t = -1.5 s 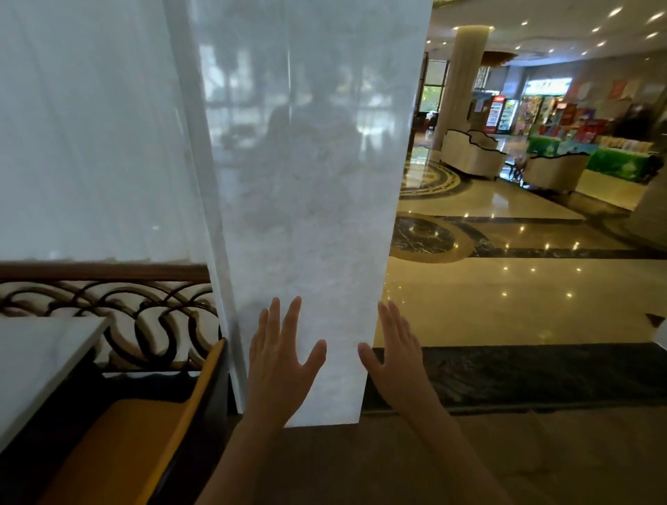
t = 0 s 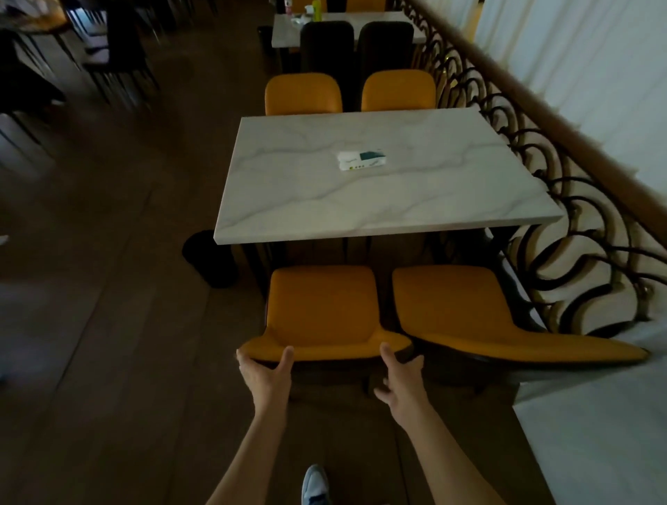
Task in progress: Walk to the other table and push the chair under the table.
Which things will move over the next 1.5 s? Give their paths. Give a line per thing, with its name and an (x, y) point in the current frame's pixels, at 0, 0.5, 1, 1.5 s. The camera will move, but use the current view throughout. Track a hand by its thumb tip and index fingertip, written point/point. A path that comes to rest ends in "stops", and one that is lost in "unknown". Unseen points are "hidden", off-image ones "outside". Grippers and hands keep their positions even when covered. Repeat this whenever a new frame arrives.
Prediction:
orange padded chair with dark back: (323, 318) (318, 314) (315, 293) (318, 250)
left hand: (294, 346)/(238, 349) (286, 341)/(257, 346) (286, 319)/(258, 324) (287, 262)/(260, 275)
right hand: (378, 347)/(418, 353) (365, 346)/(385, 345) (361, 322)/(373, 322) (353, 266)/(369, 269)

